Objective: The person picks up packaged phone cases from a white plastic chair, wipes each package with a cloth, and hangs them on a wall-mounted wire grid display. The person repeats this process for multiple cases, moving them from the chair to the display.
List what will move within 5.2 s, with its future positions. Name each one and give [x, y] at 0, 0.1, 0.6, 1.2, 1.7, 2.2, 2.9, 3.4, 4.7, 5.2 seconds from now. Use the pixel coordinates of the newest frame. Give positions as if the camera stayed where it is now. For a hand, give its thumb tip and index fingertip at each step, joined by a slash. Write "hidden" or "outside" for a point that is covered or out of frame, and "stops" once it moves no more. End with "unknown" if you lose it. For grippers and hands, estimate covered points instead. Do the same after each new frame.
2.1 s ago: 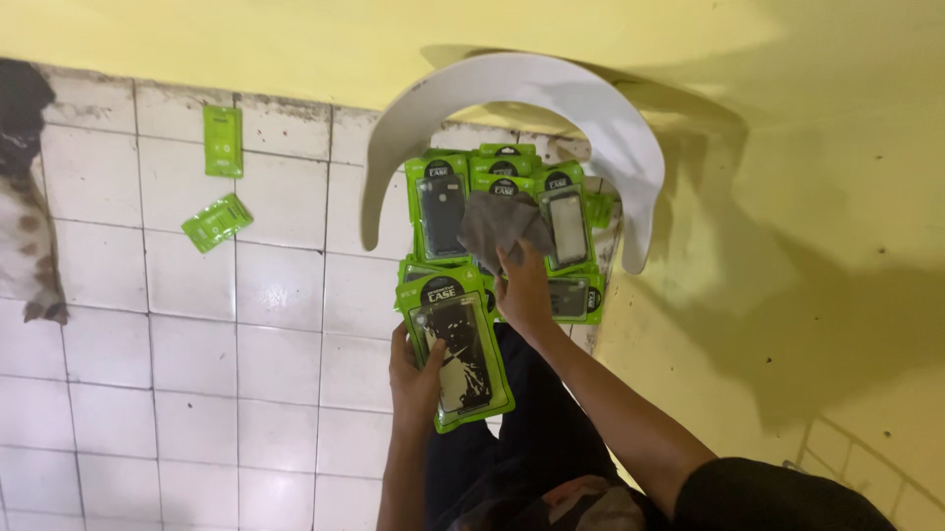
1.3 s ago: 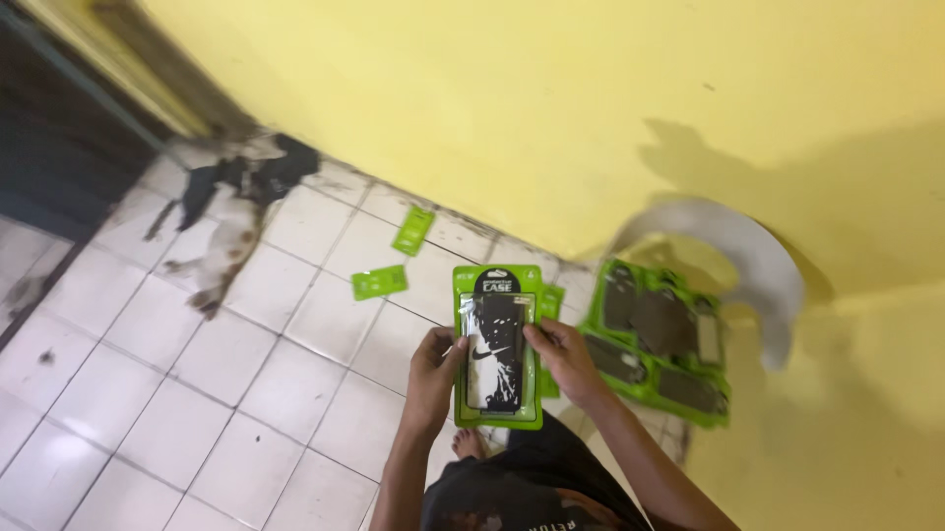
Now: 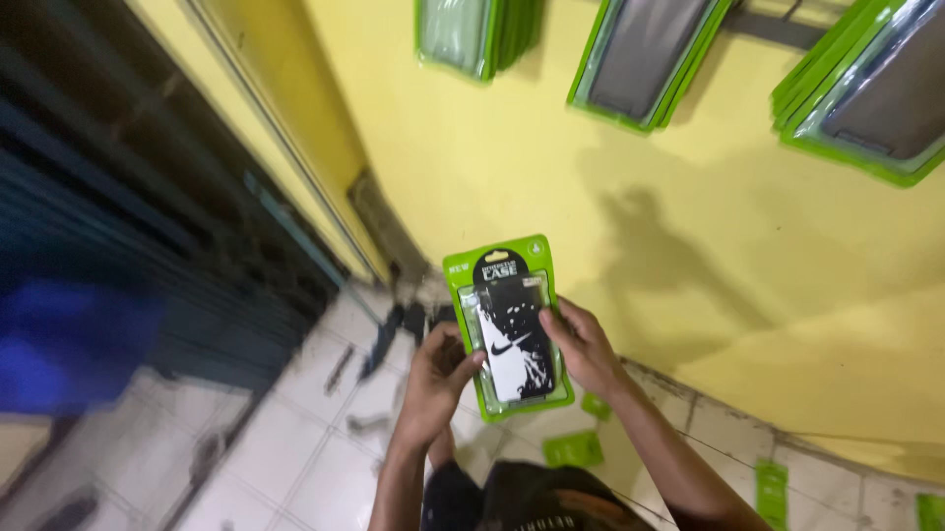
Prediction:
packaged black-and-white swoosh phone case: [509, 330] [502, 296] outside outside outside hidden hidden hidden hidden hidden
left hand: [483, 356]/[480, 340] [475, 305]/[475, 291] outside outside outside [555, 276]/[560, 280] outside outside outside outside
right hand: [543, 318]/[524, 318] [539, 280]/[522, 277] outside outside [617, 40]/[642, 24] [627, 354]/[617, 350] outside outside outside outside

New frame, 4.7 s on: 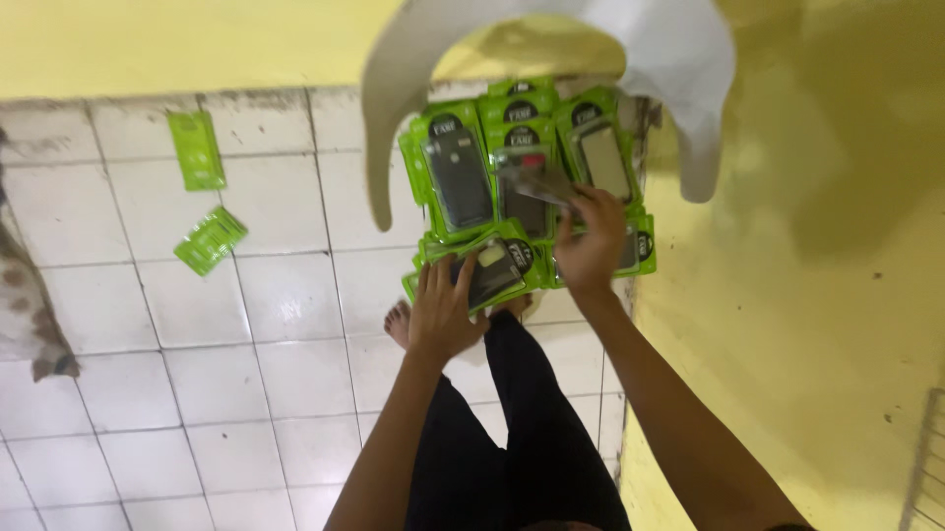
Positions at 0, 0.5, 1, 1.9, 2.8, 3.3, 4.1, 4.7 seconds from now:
gray wiping cloth: [539, 180] [401, 463] outside outside outside outside [542, 237] [520, 263]
packaged black ribbed phone case: [484, 273] [434, 408] [367, 529] outside [267, 500] [470, 508] [447, 369] [446, 394]
left hand: [477, 314]/[468, 250] [400, 430]/[450, 389] outside/[333, 491] outside outside outside/[515, 473] [404, 380]/[440, 359] [400, 402]/[443, 378]
right hand: [565, 209]/[570, 200] [396, 505]/[403, 436] outside outside/[329, 474] outside outside [534, 255]/[538, 222] [488, 317]/[504, 273]

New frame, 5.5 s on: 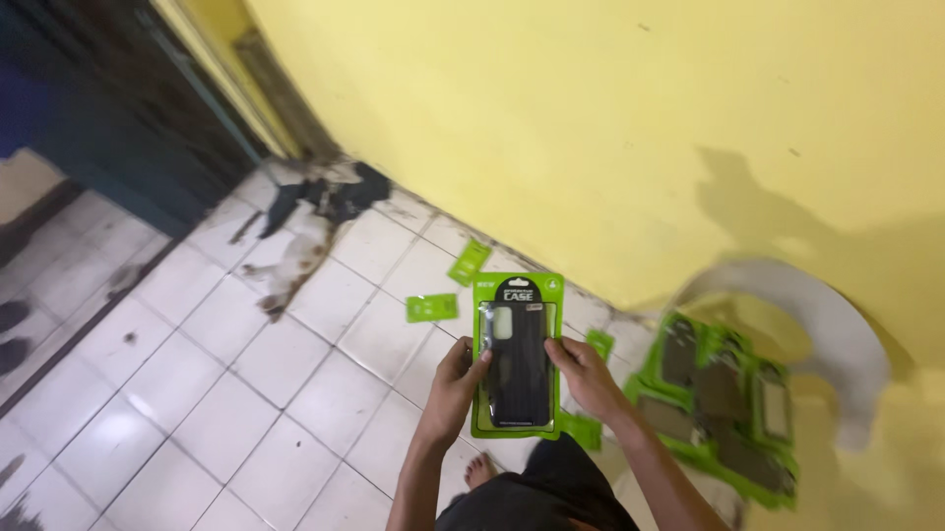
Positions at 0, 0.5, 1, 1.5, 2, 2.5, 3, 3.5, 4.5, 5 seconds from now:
packaged black ribbed phone case: [517, 357] [344, 340] [282, 215] [278, 35] outside outside outside hidden hidden hidden
left hand: [483, 354]/[490, 351] [285, 297]/[292, 310] [232, 172]/[239, 183] outside outside outside outside [440, 171]/[447, 178] [704, 361]/[701, 369] [820, 441]/[815, 445]
right hand: [546, 345]/[536, 359] [372, 304]/[372, 318] [305, 171]/[308, 192] [310, 7]/[312, 23] outside outside outside [472, 265]/[468, 270] outside [859, 527]/[860, 527]

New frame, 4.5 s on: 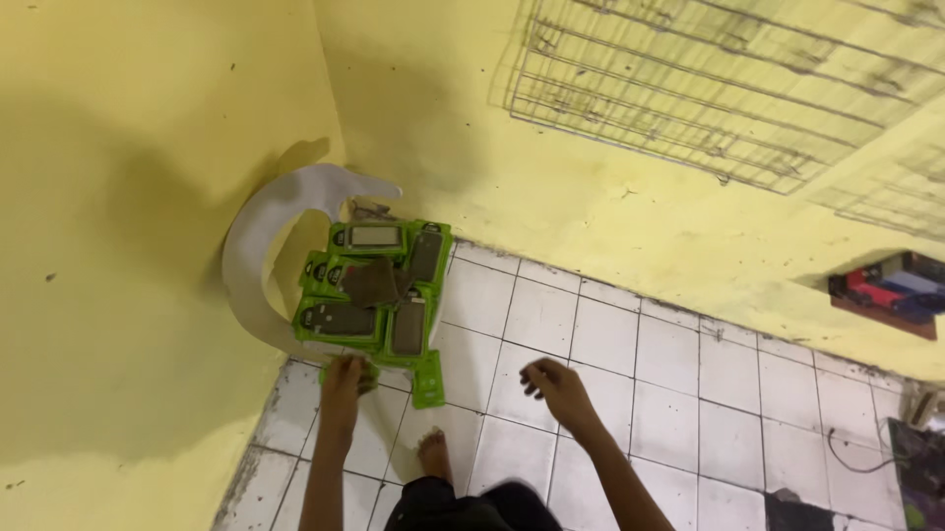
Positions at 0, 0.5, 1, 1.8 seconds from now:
gray wiping cloth: [369, 282] [369, 282] [386, 269] [369, 225]
packaged translucent pale phone case: [371, 236] [371, 236] [375, 225] [427, 298]
left hand: [358, 364]/[367, 361] [409, 257]/[413, 258] [413, 250]/[415, 250] [414, 266]/[405, 272]
right hand: [533, 371]/[526, 377] [466, 233]/[464, 228] [390, 215]/[370, 168] [438, 260]/[398, 232]

